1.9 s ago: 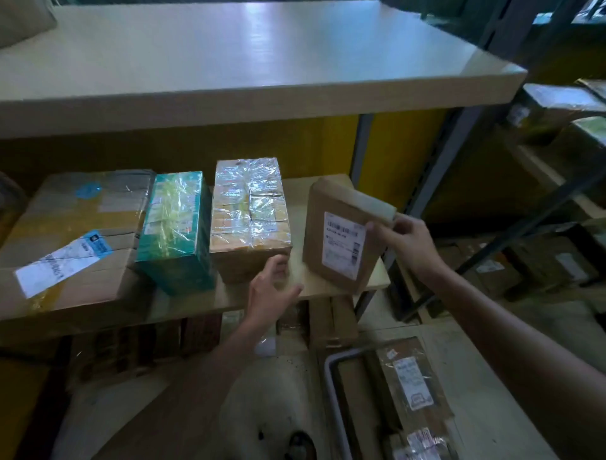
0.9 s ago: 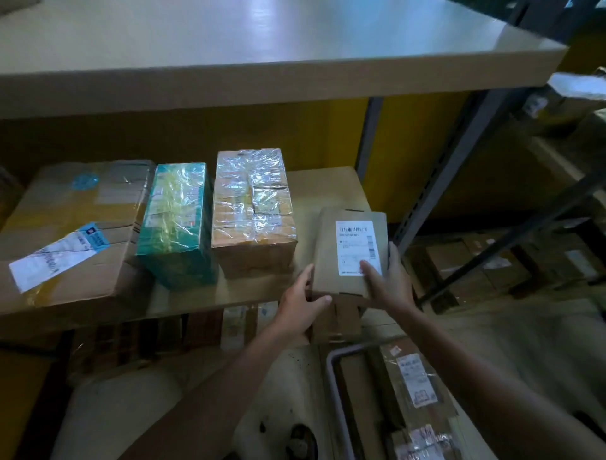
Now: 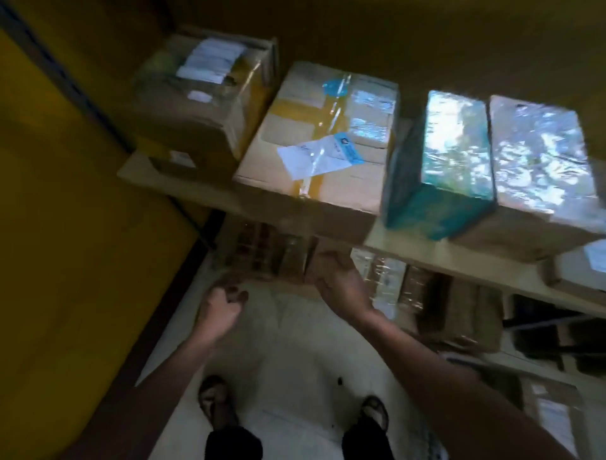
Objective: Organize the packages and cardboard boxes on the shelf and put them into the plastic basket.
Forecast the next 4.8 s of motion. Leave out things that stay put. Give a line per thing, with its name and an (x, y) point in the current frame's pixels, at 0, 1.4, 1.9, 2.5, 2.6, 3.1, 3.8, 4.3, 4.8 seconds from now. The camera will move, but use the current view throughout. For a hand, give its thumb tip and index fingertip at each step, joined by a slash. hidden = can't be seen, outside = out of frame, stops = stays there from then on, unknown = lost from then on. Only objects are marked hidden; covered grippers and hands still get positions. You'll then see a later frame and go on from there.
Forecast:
large cardboard box with red stripe and print: (253, 248) (247, 250) (242, 248) (239, 263) (244, 262) (249, 251) (245, 247) stops
small narrow brown box with white labels: (294, 257) (294, 257) (294, 257) (294, 257) (294, 257) (294, 257) (291, 264) (283, 281) (281, 285)
left hand: (245, 298)/(244, 294) (230, 281)/(215, 262) (212, 259)/(196, 239) (213, 239)/(206, 228) (215, 240)/(209, 226) (228, 274)/(217, 253) (258, 290)/(264, 277) (280, 295)/(272, 270) (277, 285)/(281, 273)
right hand: (320, 277)/(319, 259) (265, 278)/(268, 259) (261, 245)/(274, 233) (245, 261)/(263, 234) (253, 256)/(268, 236) (260, 247)/(274, 237) (290, 283)/(296, 260) (290, 274)/(288, 273) (294, 273)/(292, 270)

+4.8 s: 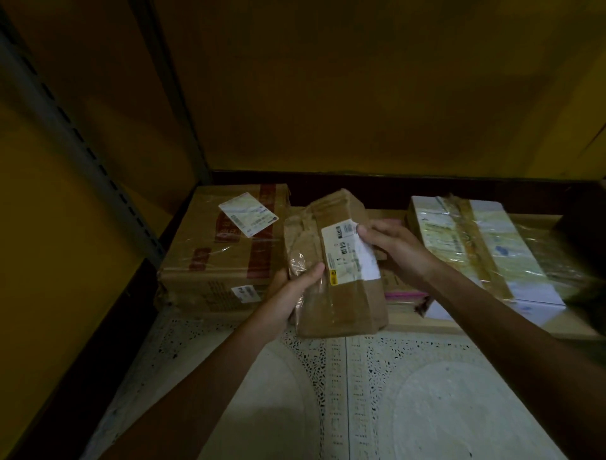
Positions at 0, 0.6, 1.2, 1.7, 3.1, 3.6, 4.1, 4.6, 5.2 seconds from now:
small narrow brown box with white labels: (335, 266) (327, 285) (325, 279) (319, 264) (314, 261) stops
pink box: (401, 287) (401, 287) (401, 287) (401, 287) (408, 266) (409, 281) (480, 256) outside outside
left hand: (325, 268)/(318, 258) (293, 279)/(307, 276) (319, 303)/(303, 270) (313, 324)/(312, 296) (389, 285)/(371, 218) (384, 250)/(374, 229) (459, 294)/(441, 256) outside outside
right hand: (357, 229)/(344, 238) (348, 249)/(339, 245) (333, 267)/(333, 257) (325, 271)/(323, 257) (445, 216)/(439, 225) (434, 231)/(420, 222) (548, 207)/(543, 197) outside outside

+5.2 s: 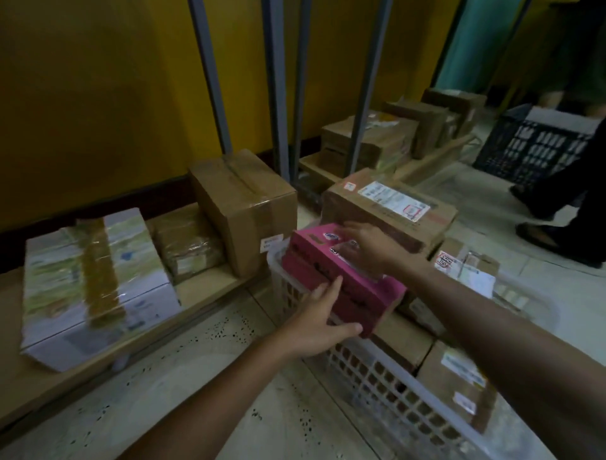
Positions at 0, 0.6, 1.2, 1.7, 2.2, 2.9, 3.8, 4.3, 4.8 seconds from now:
pink box: (343, 275) (346, 275) (333, 250) stops
white and green box with yellow tape: (95, 285) (95, 285) (95, 285) (49, 296) outside (1, 329) (15, 330) (21, 328) outside
left hand: (362, 322)/(337, 272) (334, 320)/(331, 294) (102, 308)/(101, 277) (37, 383)/outside outside outside outside outside outside
right hand: (335, 248)/(332, 233) (304, 274)/(300, 241) (157, 248)/(157, 210) (114, 330)/(117, 288) (55, 269)/(65, 246) (30, 251)/(31, 207) (91, 338)/(103, 296) (110, 328)/(109, 298) (72, 336)/(76, 310)

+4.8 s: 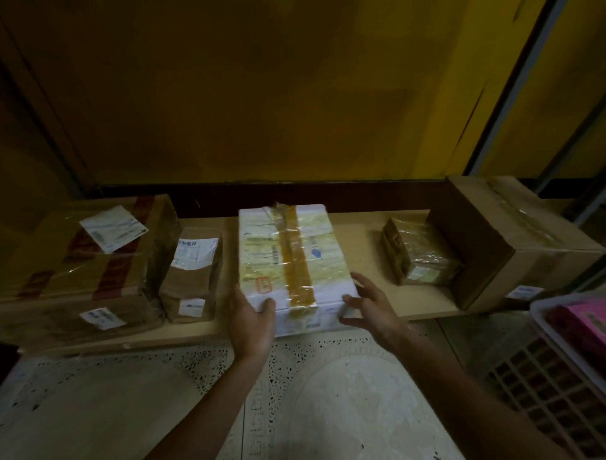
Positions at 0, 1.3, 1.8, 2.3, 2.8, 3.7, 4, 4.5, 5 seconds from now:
white and green box with yellow tape: (294, 266) (274, 265) stops
small brown parcel wrapped in shiny tape: (419, 251) (408, 269) (415, 283) (474, 282) outside outside outside outside outside
left hand: (267, 297)/(246, 279) (386, 307)/(362, 247) (397, 256)/(378, 252) (460, 276)/(430, 239) outside outside outside outside outside
right hand: (345, 298)/(345, 275) (432, 273)/(423, 255) (457, 253)/(439, 230) (489, 273)/(499, 248) outside outside outside outside outside

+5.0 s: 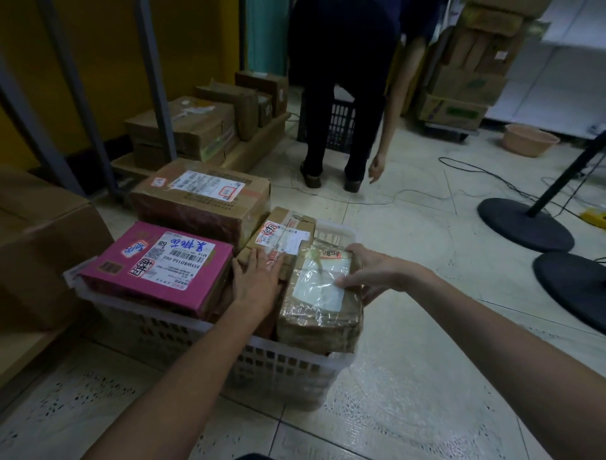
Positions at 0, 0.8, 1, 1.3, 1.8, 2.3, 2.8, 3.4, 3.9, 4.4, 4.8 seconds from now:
small brown parcel wrapped in shiny tape: (322, 295) (316, 301) (323, 296) (320, 307) (316, 311) (285, 326) hidden hidden hidden hidden hidden
large plain brown cardboard box: (45, 247) (45, 247) (45, 247) (45, 247) (45, 247) (45, 247) outside outside outside outside outside
left hand: (277, 280)/(281, 245) (284, 274)/(274, 249) (323, 287)/(306, 273) (301, 303)/(286, 305) (315, 324)/(302, 316) (82, 281)/(91, 262) outside outside outside outside outside
right hand: (337, 283)/(341, 252) (344, 297)/(338, 281) (318, 271)/(339, 276) (312, 287)/(340, 287) (314, 281)/(311, 272) (148, 220)/(136, 200) (6, 266)/(9, 232) outside outside outside outside

